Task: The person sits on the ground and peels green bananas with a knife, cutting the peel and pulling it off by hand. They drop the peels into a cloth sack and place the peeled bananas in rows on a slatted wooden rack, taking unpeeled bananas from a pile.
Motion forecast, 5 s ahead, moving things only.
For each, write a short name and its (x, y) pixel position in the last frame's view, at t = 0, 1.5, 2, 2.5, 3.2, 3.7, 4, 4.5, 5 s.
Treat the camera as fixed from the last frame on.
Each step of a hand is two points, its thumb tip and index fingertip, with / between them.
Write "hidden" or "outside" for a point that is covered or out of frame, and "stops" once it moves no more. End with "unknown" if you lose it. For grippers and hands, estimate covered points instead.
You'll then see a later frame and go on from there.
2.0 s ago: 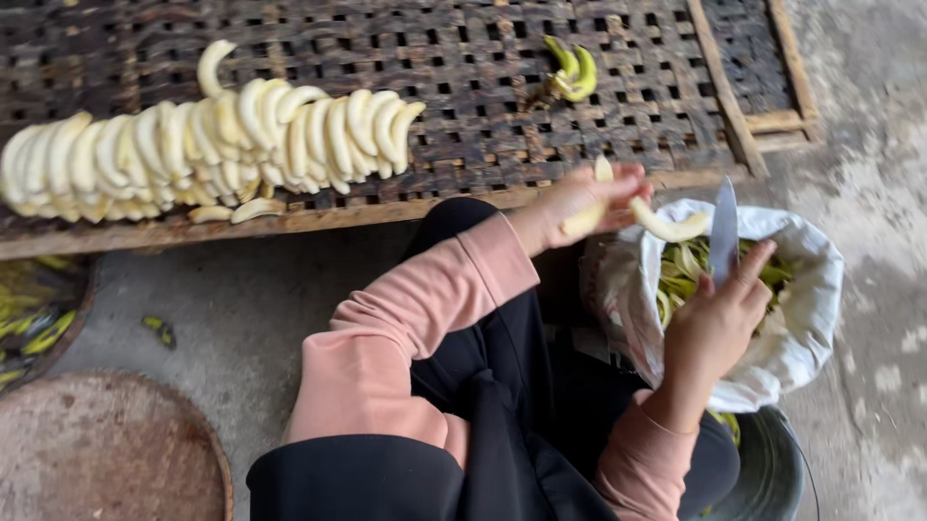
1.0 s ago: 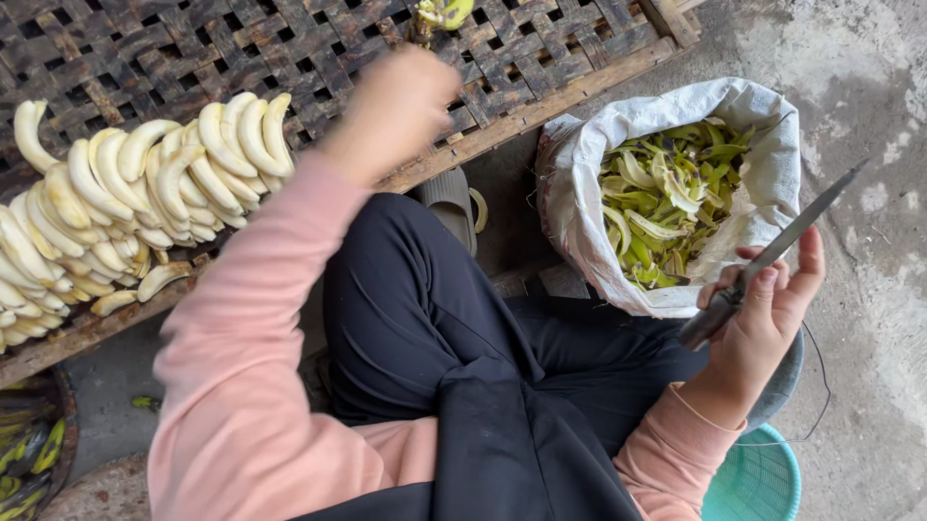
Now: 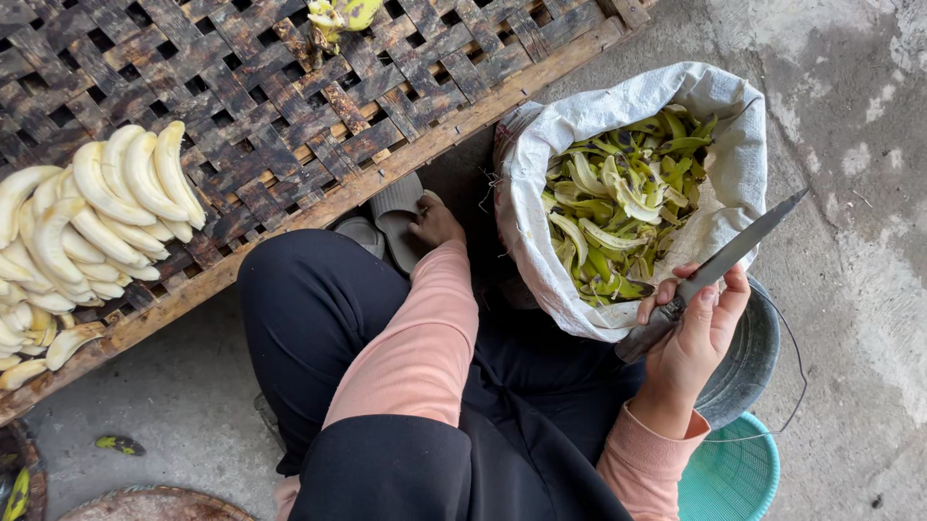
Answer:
kitchen knife: (717, 269) (692, 273) (698, 266) (694, 273) (586, 103) (511, 86) (534, 98) (861, 273) (644, 250)
curved peeled banana slice: hidden (468, 236) (26, 180) hidden hidden hidden hidden hidden hidden
small green banana: (361, 12) (361, 12) (361, 12) (453, 25) (595, 45) (538, 30) (464, 81) (505, 81) (541, 81)
small green banana: (330, 13) (330, 13) (330, 13) hidden hidden (481, 35) (440, 60) stops
banana crown stalk: (323, 32) (323, 32) (323, 32) (387, 34) (496, 37) outside outside hidden hidden
left hand: (427, 201)/(418, 198) (479, 231)/(480, 227) outside outside (508, 51)/(517, 6) outside outside (516, 50)/(512, 1) (543, 72)/(549, 50)
right hand: (710, 289)/(728, 262) (693, 277)/(716, 250) (699, 270)/(721, 244) (699, 273)/(723, 249) (670, 36)/(561, 29) (502, 13)/(508, 8) (537, 35)/(535, 60) (880, 279)/(892, 242) (660, 235)/(697, 178)

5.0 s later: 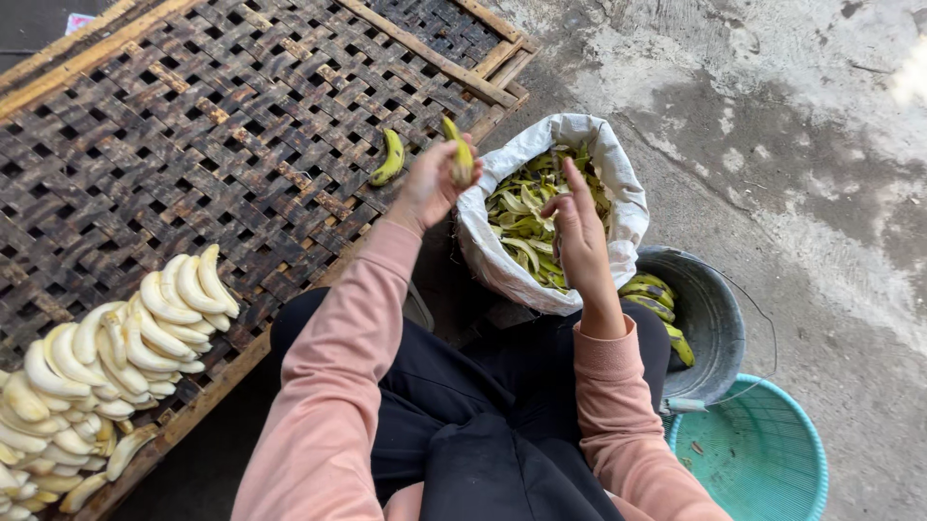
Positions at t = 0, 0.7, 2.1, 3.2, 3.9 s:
kitchen knife: (559, 217) (532, 187) (521, 203) (543, 186) (588, 185)
small green banana: (459, 151) (526, 212) (499, 156) (497, 173) (529, 249)
left hand: (455, 139)/(455, 129) (527, 193)/(532, 163) (503, 171)/(496, 129) (497, 176)/(505, 164) (511, 266)/(541, 243)
right hand: (561, 200)/(569, 160) (536, 213)/(555, 176) (535, 226)/(527, 191) (511, 220)/(539, 179) (610, 172)/(606, 173)

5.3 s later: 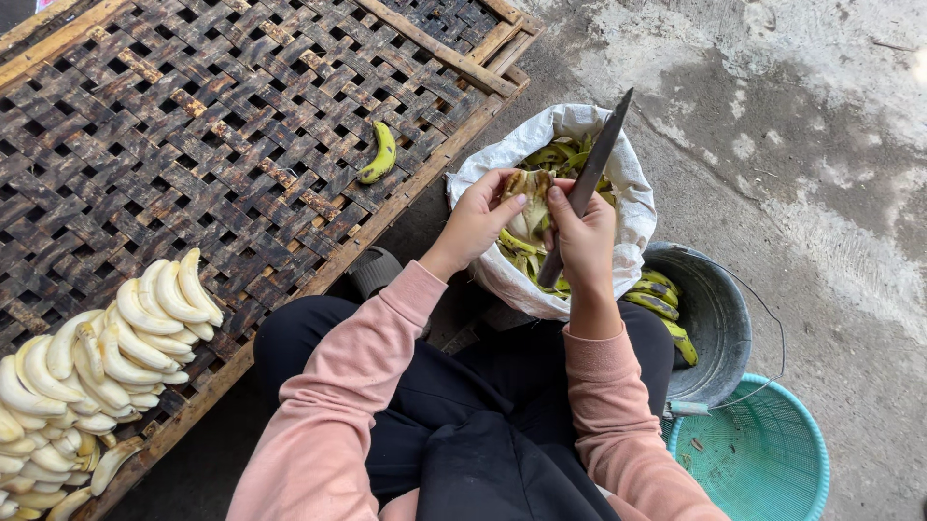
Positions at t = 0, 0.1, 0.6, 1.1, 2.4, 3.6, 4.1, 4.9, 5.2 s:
kitchen knife: (589, 181) (600, 180) (596, 174) (570, 176) (471, 206) (593, 156) (577, 167) (549, 209) (528, 194)
small green banana: (521, 210) (524, 210) (494, 197) (506, 219) (478, 200) (126, 416) (141, 437) stops
small green banana: (381, 153) (381, 153) (381, 153) (381, 153) (381, 153) (381, 153) (381, 134) (504, 188) (478, 174)
left hand: (526, 196)/(529, 175) (521, 194)/(529, 176) (505, 190)/(514, 177) (513, 206)/(534, 189) (443, 152)/(469, 162) (86, 396)/(85, 378) (397, 149)/(369, 122) (525, 203)/(531, 180) (507, 208)/(517, 186)
right hand: (554, 190)/(549, 186) (565, 186)/(559, 182) (580, 180)/(594, 160) (544, 207)/(551, 172) (496, 241)/(488, 191) (584, 181)/(599, 166) (577, 193)/(606, 153) (553, 230)/(561, 178) (540, 221)/(545, 191)

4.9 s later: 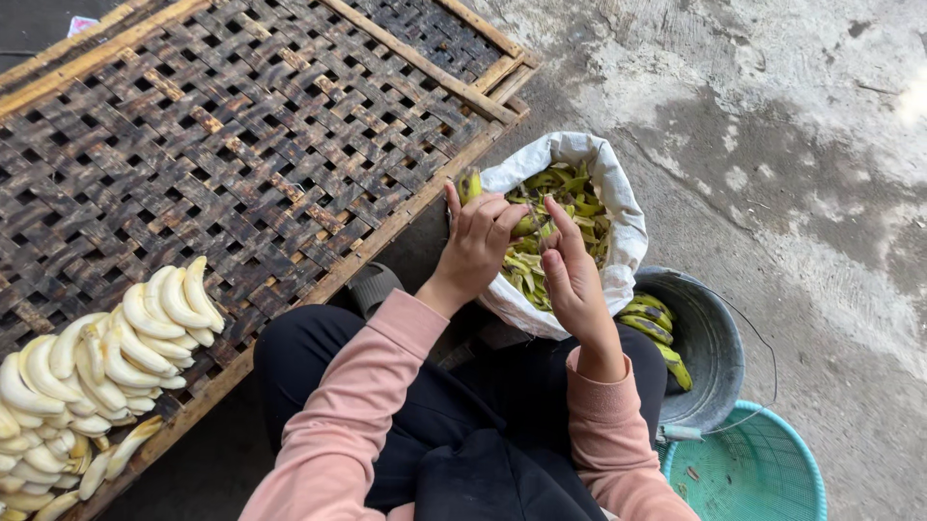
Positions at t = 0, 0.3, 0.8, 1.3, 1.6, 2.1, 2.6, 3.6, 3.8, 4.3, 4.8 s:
kitchen knife: (540, 232) (520, 217) (577, 220) (541, 240) (593, 217) (564, 199) (562, 219) (538, 238) (493, 239) (465, 258) (441, 261)
small green banana: (500, 211) (474, 197) (464, 194) (500, 215) (507, 237) (516, 260) (509, 228) (513, 233) (477, 244) (428, 215) (424, 215)
left hand: (518, 226)/(524, 203) (501, 229)/(511, 209) (439, 185)/(456, 161) (501, 223)/(495, 189) (498, 227)/(519, 211) (524, 247)/(536, 234) (522, 231)/(516, 212) (473, 224)/(471, 203) (465, 216)/(498, 209) (375, 178)/(405, 159) (365, 177)/(398, 166)
right hand: (544, 251)/(552, 202) (532, 242)/(537, 214) (586, 208)/(568, 213) (521, 243)/(521, 231) (575, 208)/(574, 206) (534, 229)/(532, 222) (535, 220)/(531, 219) (512, 243)/(524, 223) (486, 263)/(501, 228) (473, 279)/(465, 231) (465, 283)/(450, 238)

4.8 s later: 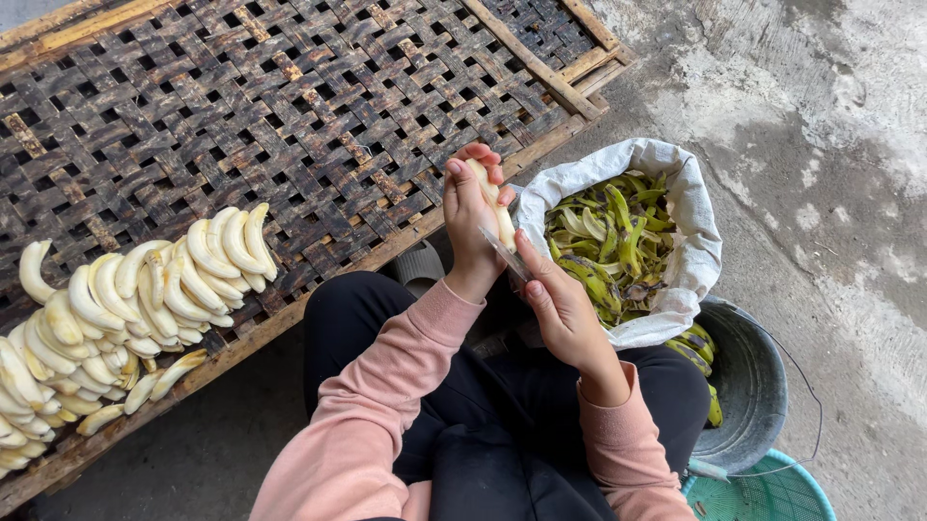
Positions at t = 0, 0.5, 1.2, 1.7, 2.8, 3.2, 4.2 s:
kitchen knife: (507, 256) (514, 233) (558, 188) (644, 284) (746, 398) (744, 386) (557, 221)
small green banana: (492, 204) (522, 240) (501, 226) (141, 224) hidden hidden hidden
left hand: (449, 158)/(483, 151) (485, 178)/(515, 190) (507, 192)/(516, 185) (129, 216)/(122, 207) (463, 205)/(452, 189) (724, 335)/(743, 320) (591, 290)/(593, 275)
right hand: (529, 283)/(521, 235) (539, 269)/(536, 223) (569, 232)/(589, 180) unknown

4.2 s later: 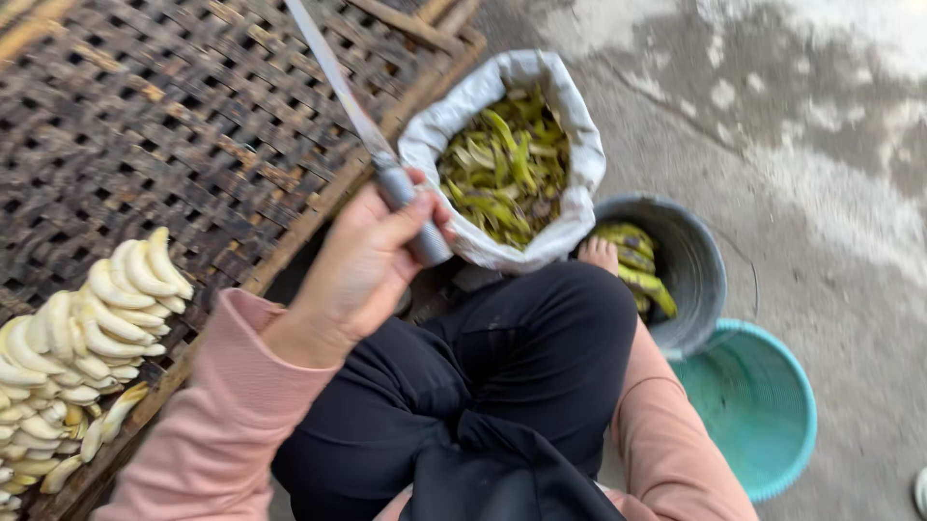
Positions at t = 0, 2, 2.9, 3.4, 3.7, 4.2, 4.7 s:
kitchen knife: (365, 130) hidden (377, 77) (486, 76) (549, 75) (650, 73) (521, 88)
large bunch of green bananas: (630, 265) (498, 119) (196, 200) stops
left hand: (426, 191)/(431, 178) outside (399, 184)/(339, 139) outside outside (250, 228)/(239, 183) (276, 102)/(277, 103)
right hand: (576, 251)/(579, 244) (500, 209)/(510, 146) (393, 130)/(371, 137) (673, 13)/(662, 22) (713, 24)/(713, 28) (616, 120)/(609, 115) (523, 123)/(509, 104)

